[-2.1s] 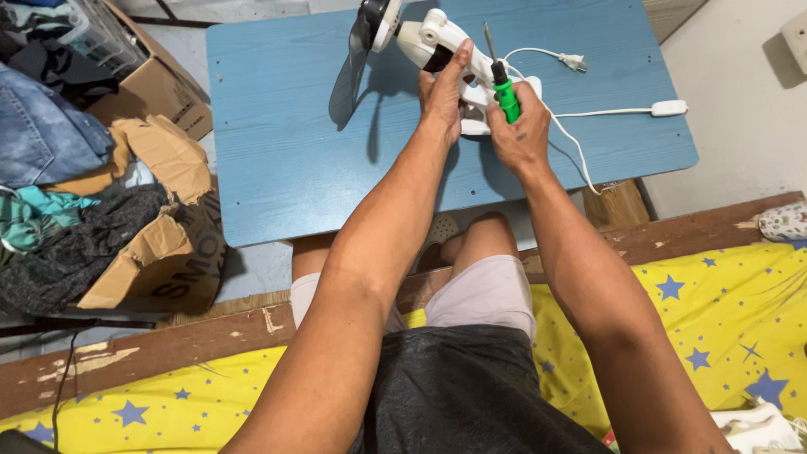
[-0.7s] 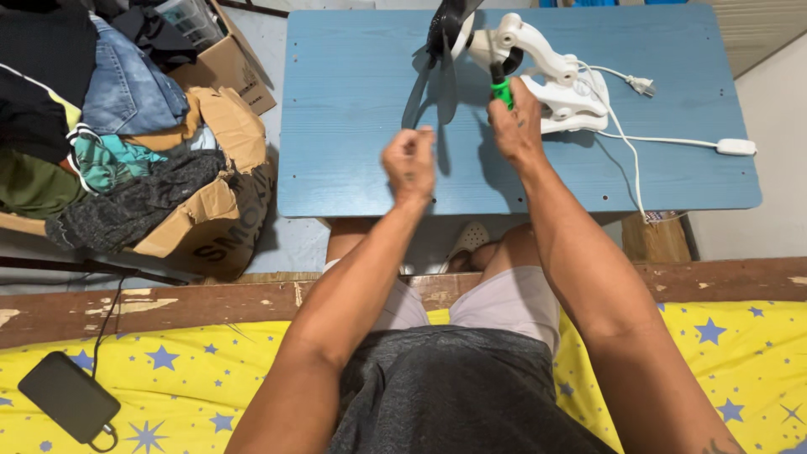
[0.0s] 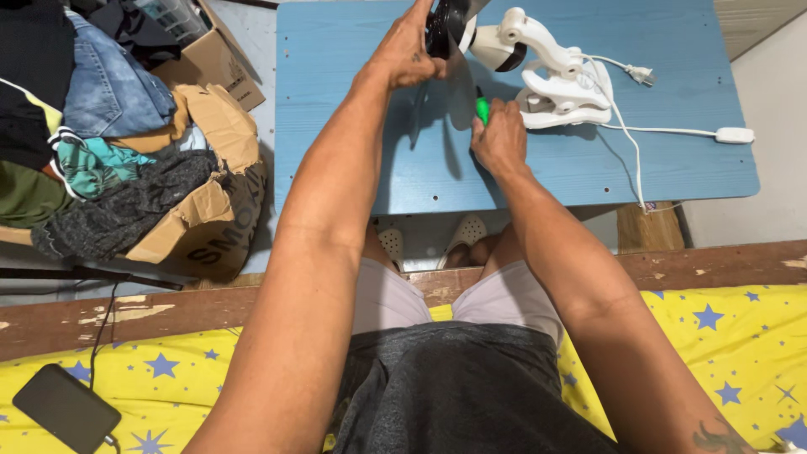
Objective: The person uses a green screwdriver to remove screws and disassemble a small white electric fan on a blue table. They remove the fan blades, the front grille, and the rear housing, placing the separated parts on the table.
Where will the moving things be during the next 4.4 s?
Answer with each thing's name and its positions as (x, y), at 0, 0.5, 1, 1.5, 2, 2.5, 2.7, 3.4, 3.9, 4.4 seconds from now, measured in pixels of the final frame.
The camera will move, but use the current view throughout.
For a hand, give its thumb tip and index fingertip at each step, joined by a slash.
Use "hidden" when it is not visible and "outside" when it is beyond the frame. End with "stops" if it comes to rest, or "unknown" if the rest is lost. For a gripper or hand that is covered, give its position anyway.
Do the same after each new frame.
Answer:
small white clip fan: (520, 53) (508, 37) (514, 14) (514, 15) (520, 14) (486, 10) (501, 25) (496, 26) (490, 22) (463, 41)
translucent gray fan blade: (462, 93) (479, 87) (485, 102) (480, 107) (481, 108) (507, 92) (490, 116) (447, 141) (450, 130) (450, 130)
translucent gray fan blade: (416, 116) (425, 126) (428, 122) (429, 122) (428, 120) (417, 116) (423, 117) (414, 127) (402, 118) (389, 109)
left hand: (440, 73)/outside (442, 73)/outside (454, 72)/outside (460, 62)/outside (451, 67)/outside (442, 67)/outside (445, 74)/outside (440, 67)/outside (458, 67)/(453, 60) (543, 19)/(546, 8)
right hand: (475, 122)/(494, 104) (507, 79)/(506, 75) (461, 50)/(481, 62) (473, 68)/(485, 62) (478, 68)/(482, 70) (499, 40)/(511, 34) (499, 78)/(501, 72) (464, 138)/(476, 126) (485, 101)/(493, 96) (579, 44)/(577, 42)

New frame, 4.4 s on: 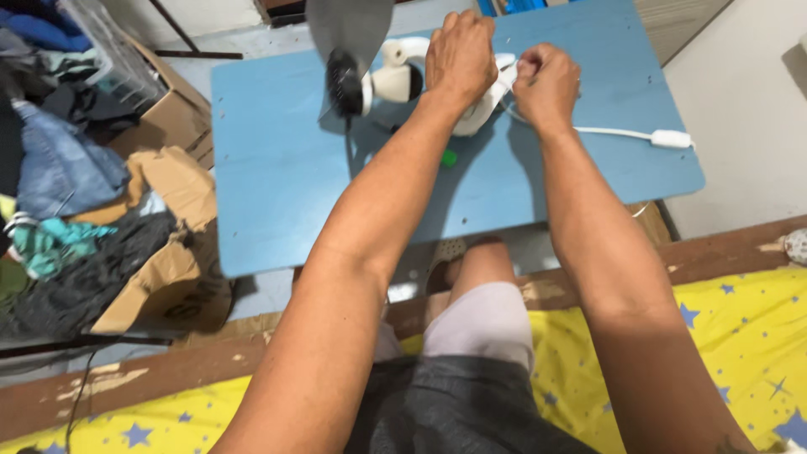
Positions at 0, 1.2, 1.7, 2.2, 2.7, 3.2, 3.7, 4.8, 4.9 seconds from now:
small white clip fan: (414, 73) (417, 78) (435, 58) (435, 58) (441, 44) (451, 42) (446, 36) (449, 23) (450, 23)
translucent gray fan blade: (349, 145) (347, 157) (373, 137) (373, 137) (381, 139) (389, 117) (422, 116) (433, 112) (431, 115)
left hand: (487, 45)/(488, 34) (529, 51)/(516, 24) (467, 130)/(466, 116) (458, 141)/(453, 124) (383, 64)/(344, 34) (404, 76)/(382, 22) (385, 78)/(370, 28) (408, 76)/(388, 3) (399, 78)/(390, 3)
right hand: (525, 63)/(523, 62) (537, 54)/(539, 55) (498, 133)/(497, 136) (495, 125)/(498, 121) (416, 102)/(426, 100) (389, 138)/(400, 126) (407, 81)/(420, 75) (414, 78)/(424, 76) (415, 80)/(425, 76)

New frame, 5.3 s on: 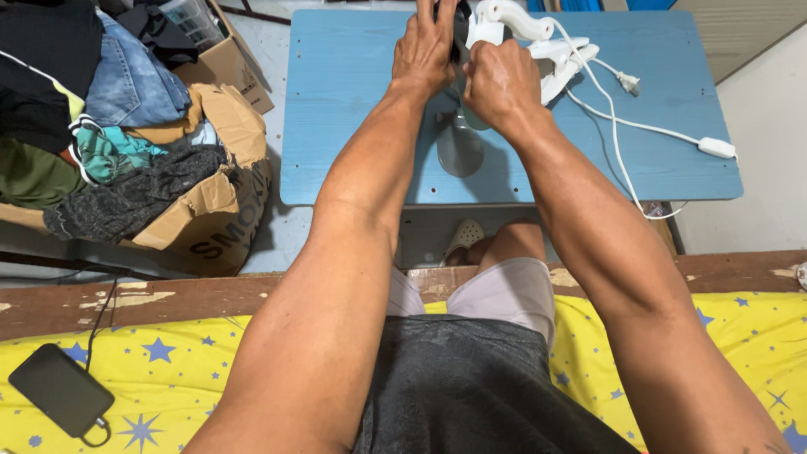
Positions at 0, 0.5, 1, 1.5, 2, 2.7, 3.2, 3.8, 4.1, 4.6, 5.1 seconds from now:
small white clip fan: (502, 23) (515, 28) (518, 26) (489, 31) (485, 32) (480, 36) (484, 32) (493, 13) (542, 32) (501, 10) (502, 16)
translucent gray fan blade: (475, 108) (486, 117) (486, 118) (520, 115) (470, 118) (445, 134) (452, 142) stops
translucent gray fan blade: hidden hidden hidden hidden hidden hidden (434, 112) (480, 93) (486, 86) (479, 94) (478, 99)
left hand: (447, 64)/outside (452, 58)/outside (464, 71)/(474, 11) (430, 65)/outside (439, 65)/(417, 11) (445, 52)/(420, 36) (466, 12)/(427, 18) (446, 69)/(454, 0) (449, 65)/(444, 6) (452, 64)/(443, 2) (454, 57)/(444, 1)
right hand: (471, 70)/(477, 70) (478, 86)/(482, 80) (481, 92)/(487, 93) (521, 81)/(522, 84) (483, 104)/(488, 82) (461, 117)/(465, 101) (428, 91)/(438, 80) (479, 55)/(480, 50) (463, 52)/(482, 41) (464, 59)/(476, 56) (465, 63)/(479, 58)

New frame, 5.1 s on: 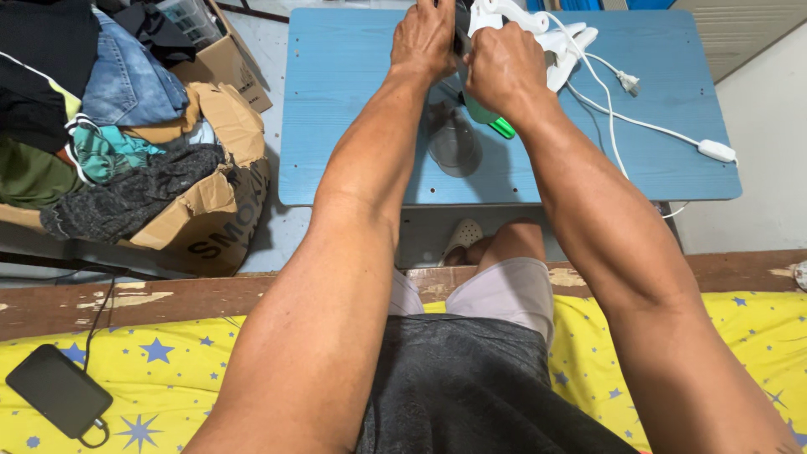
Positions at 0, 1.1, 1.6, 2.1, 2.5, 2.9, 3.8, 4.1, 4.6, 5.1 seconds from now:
small white clip fan: (504, 15) (493, 28) (543, 34) (552, 38) (493, 14) (496, 13) (493, 31) (494, 31) (527, 35) (557, 40)
translucent gray fan blade: (482, 98) (451, 139) (451, 139) (451, 139) (451, 139) (451, 139) hidden hidden hidden hidden
translucent gray fan blade: hidden (444, 86) (481, 86) (482, 85) (482, 93) (484, 95) (455, 123) (447, 137) stops
translucent gray fan blade: hidden hidden hidden hidden hidden hidden hidden (424, 95) (473, 98) (482, 74)
left hand: (456, 56)/(447, 0) (467, 28)/(441, 20) (447, 78)/(442, 5) (453, 58)/(441, 5) (449, 73)/outside (458, 68)/outside (451, 55)/(433, 43) (458, 47)/(443, 37) (468, 23)/(432, 40) (448, 64)/(439, 12)
right hand: (468, 63)/(482, 57) (440, 81)/(451, 72) (474, 54)/(475, 43) (463, 52)/(477, 44) (471, 59)/(482, 51) (473, 60)/(486, 56) (471, 107)/(467, 104) (466, 101)/(470, 100) (467, 66)/(467, 43) (484, 42)/(482, 31)

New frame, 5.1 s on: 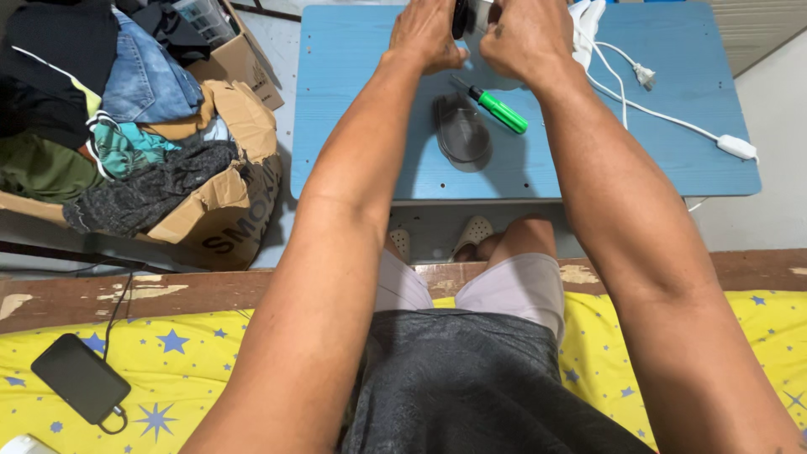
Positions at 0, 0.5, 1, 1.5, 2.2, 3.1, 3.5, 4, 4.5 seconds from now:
small white clip fan: (574, 28) (576, 26) (497, 2) (490, 26) (480, 41) (460, 62) (461, 64) (462, 64) (477, 49)
green-handled screwdriver: (490, 103) (490, 103) (490, 103) (490, 103) (490, 103) (495, 93) (525, 92) (522, 104) (593, 87)
translucent gray fan blade: (497, 63) (495, 66) (484, 82) (475, 106) (454, 132) stops
left hand: (462, 55)/(453, 3) (459, 48)/outside (452, 54)/outside (441, 62)/outside (439, 69)/(410, 6) (417, 91)/(389, 37) (420, 96)/(389, 35) (447, 67)/(437, 34) (468, 90)/(455, 63)
right hand: (499, 31)/(496, 20) (480, 25)/(493, 21) (471, 41)/(482, 37) (484, 82)/(489, 82) (519, 97)/(517, 92) (519, 124)/(521, 109) (535, 113)/(536, 110) (522, 114)/(526, 112) (556, 120)/(565, 116)

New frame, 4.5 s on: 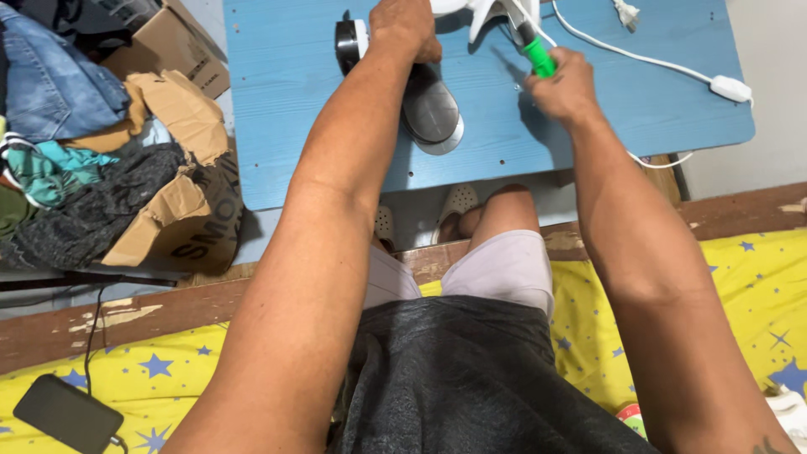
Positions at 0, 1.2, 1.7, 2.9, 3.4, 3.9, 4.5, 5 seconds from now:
small white clip fan: (439, 10) (394, 12) (384, 12) (373, 22) stops
green-handled screwdriver: (535, 49) (479, 9) (407, 5) (333, 73) (310, 69) (299, 58) (313, 56) (293, 61)
left hand: (434, 57)/(418, 28) outside/(385, 1) (390, 2)/(375, 2) (359, 25)/(351, 14) (363, 18)/(352, 11) stops
right hand: (531, 79)/(540, 74) (477, 63)/(492, 62) (457, 46)/(477, 53) (436, 83)/(437, 59) (403, 71)/(401, 63) (398, 58)/(392, 57) (395, 69)/(393, 49) (399, 74)/(408, 44)

